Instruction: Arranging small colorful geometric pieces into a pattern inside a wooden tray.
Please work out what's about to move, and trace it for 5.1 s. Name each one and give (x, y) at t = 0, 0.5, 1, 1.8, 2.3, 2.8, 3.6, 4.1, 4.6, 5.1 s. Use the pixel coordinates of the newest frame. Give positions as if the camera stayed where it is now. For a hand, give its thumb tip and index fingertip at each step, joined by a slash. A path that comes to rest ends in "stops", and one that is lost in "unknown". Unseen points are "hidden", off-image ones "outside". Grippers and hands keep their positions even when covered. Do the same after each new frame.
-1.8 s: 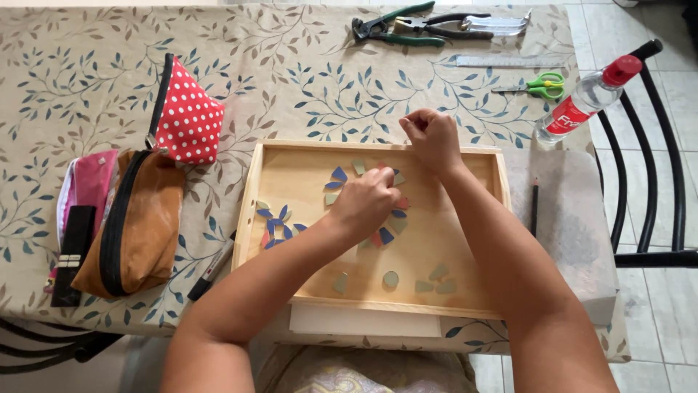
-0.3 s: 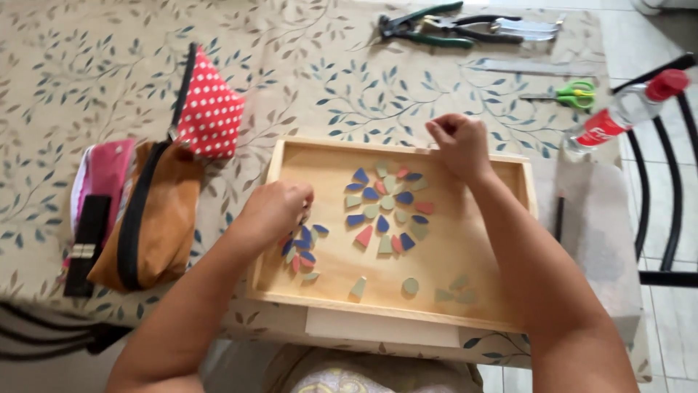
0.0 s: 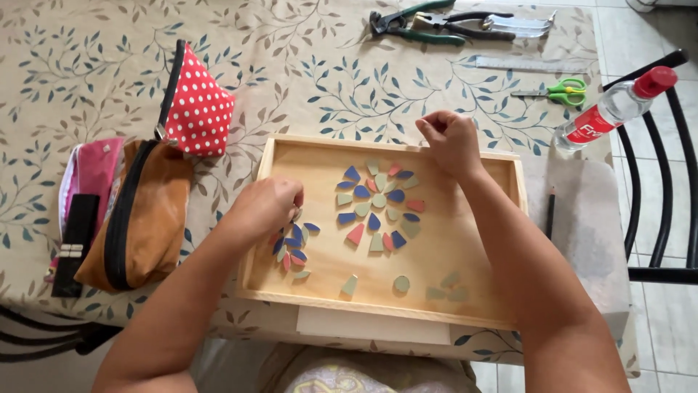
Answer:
pale green leaf-shaped tile: hidden hidden hidden hidden hidden (445, 136) (408, 191) (418, 185) (416, 190) (414, 191)
left hand: (294, 212)/(294, 209) (298, 198)/(301, 193) (273, 202)/(272, 201) (284, 246)/(288, 228) (417, 195)/(430, 184) (392, 166)/(389, 167) (339, 170)/(341, 166) (339, 172)/(342, 169) (336, 162)/(335, 160) (333, 159)/(333, 157)
right hand: (422, 123)/(419, 126) (423, 125)/(420, 127) (421, 125)/(422, 127) (421, 126)/(424, 126) (419, 126)/(422, 125) (426, 139)/(427, 136) (412, 195)/(414, 198) (423, 186)/(423, 190) (426, 192)/(428, 189) (426, 194)/(429, 189)

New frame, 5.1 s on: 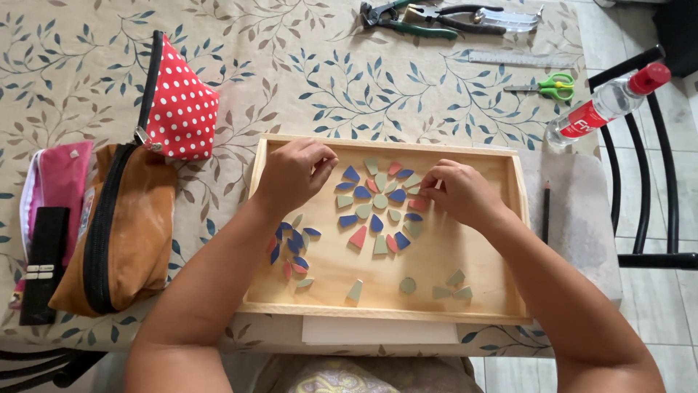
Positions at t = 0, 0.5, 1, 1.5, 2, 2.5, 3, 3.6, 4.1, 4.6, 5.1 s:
pale green leaf-shaped tile: (413, 190) (415, 192) (415, 192) (415, 192) (415, 191) (414, 191) (428, 193) (435, 197) (434, 197) (395, 187) (346, 203)
blue leaf-shaped tile: hidden hidden hidden hidden hidden hidden (427, 193) (430, 197) (414, 200) stops
left hand: (333, 160)/(333, 158) (331, 155)/(329, 155) (284, 207)/(282, 198) (291, 195)/(291, 192) (391, 182)/(397, 179) (403, 185)/(411, 176) (414, 194)/(425, 178) (416, 202)/(422, 188) (410, 187)/(421, 176) (392, 192)/(392, 186) (340, 209)/(342, 204)
right hand: (427, 193)/(430, 188) (431, 191)/(431, 183) (444, 153)/(445, 149) (439, 170)/(438, 165) (431, 195)/(431, 188) (429, 199)/(429, 193) (447, 193)/(445, 189) (443, 200)/(443, 194) (443, 200)/(446, 195) (401, 194)/(403, 186) (353, 207)/(357, 200)

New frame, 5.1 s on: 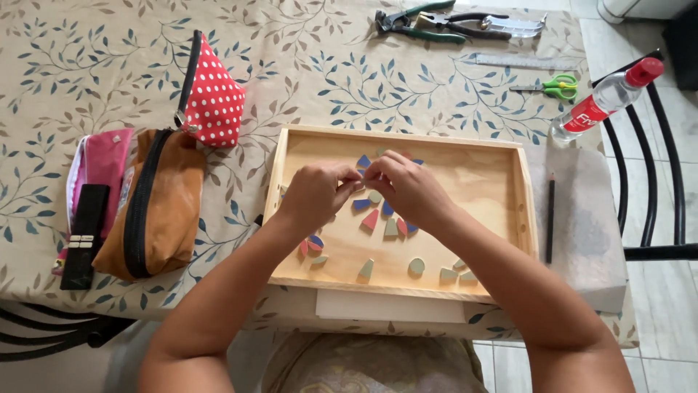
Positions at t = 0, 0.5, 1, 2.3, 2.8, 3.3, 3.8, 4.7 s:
left hand: (357, 186)/(358, 182) (334, 195)/(332, 193) (350, 219)/(343, 218) (355, 217)/(346, 220) (365, 219)/(361, 225) (362, 219)/(359, 226) (311, 195)/(309, 196) (294, 213)/(291, 213)
right hand: (369, 184)/(373, 178) (364, 203)/(364, 200) (366, 205)/(364, 201) (368, 202)/(367, 199) (383, 213)/(384, 213) (382, 217)/(385, 216) (405, 176)/(404, 172) (410, 164)/(407, 161)

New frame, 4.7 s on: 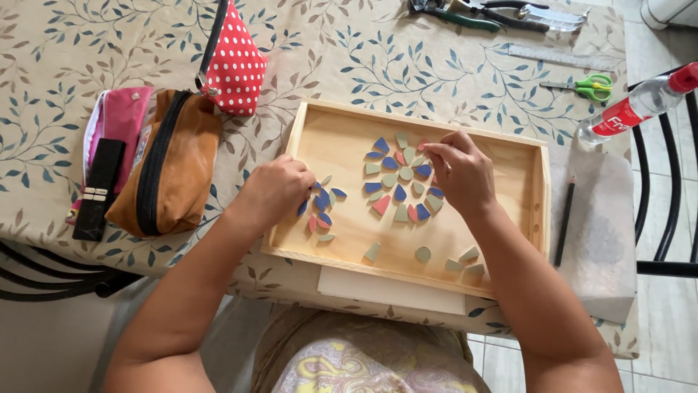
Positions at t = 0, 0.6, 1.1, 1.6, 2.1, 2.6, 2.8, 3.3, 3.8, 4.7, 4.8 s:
left hand: (304, 190)/(301, 189) (306, 200)/(301, 187) (392, 218)/(417, 197) (401, 203)/(433, 192) (401, 205)/(432, 192) (392, 210)/(424, 179) (364, 184)/(384, 151) (298, 162)/(312, 140) (295, 165)/(294, 169) (299, 160)/(299, 170) (301, 159)/(300, 168)

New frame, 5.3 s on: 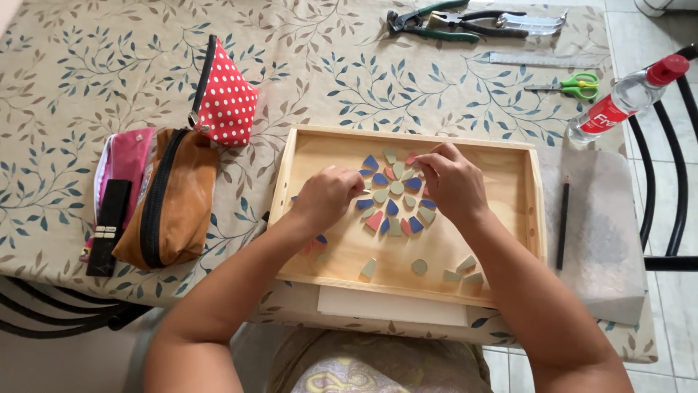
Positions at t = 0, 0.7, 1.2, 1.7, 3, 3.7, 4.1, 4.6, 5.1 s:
coral red leaf-shaped tile: (307, 244) (307, 244) (303, 237) (299, 230) (360, 196) hidden hidden hidden hidden
left hand: (360, 191)/(355, 193) (322, 181)/(321, 185) (307, 246)/(306, 240) (300, 244)/(293, 238) (351, 196)/(345, 194) (388, 213)/(380, 209) (389, 212)/(381, 207) (394, 214)/(387, 206) (393, 214)/(387, 206)
right hand: (420, 163)/(418, 160) (420, 164)/(418, 162) (419, 165)/(418, 162) (439, 147)/(440, 144) (436, 152)/(436, 149) (415, 200)/(418, 199) (411, 206)/(412, 202) stops

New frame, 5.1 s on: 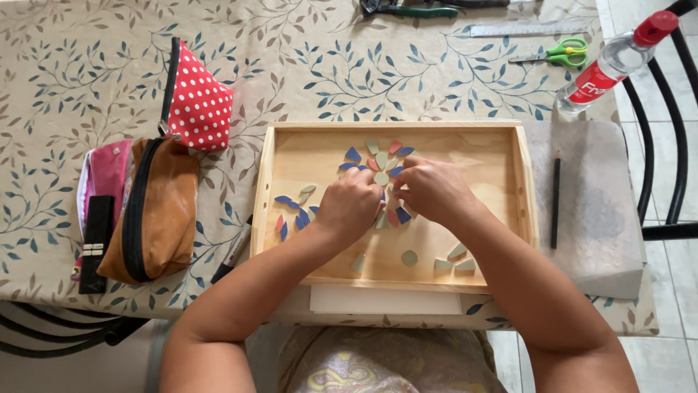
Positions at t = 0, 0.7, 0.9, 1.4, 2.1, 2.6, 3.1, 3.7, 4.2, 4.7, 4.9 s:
left hand: (379, 206)/(372, 199) (311, 193)/(309, 186) (310, 187)/(309, 187) (360, 183)/(360, 176) (375, 186)/(377, 186) (378, 191)/(375, 192) (373, 186)/(370, 185) (367, 196)/(366, 197) stops
right hand: (396, 198)/(398, 192) (406, 165)/(408, 159) (409, 159)/(411, 156) (404, 183)/(403, 178) (385, 207)/(391, 195) stops

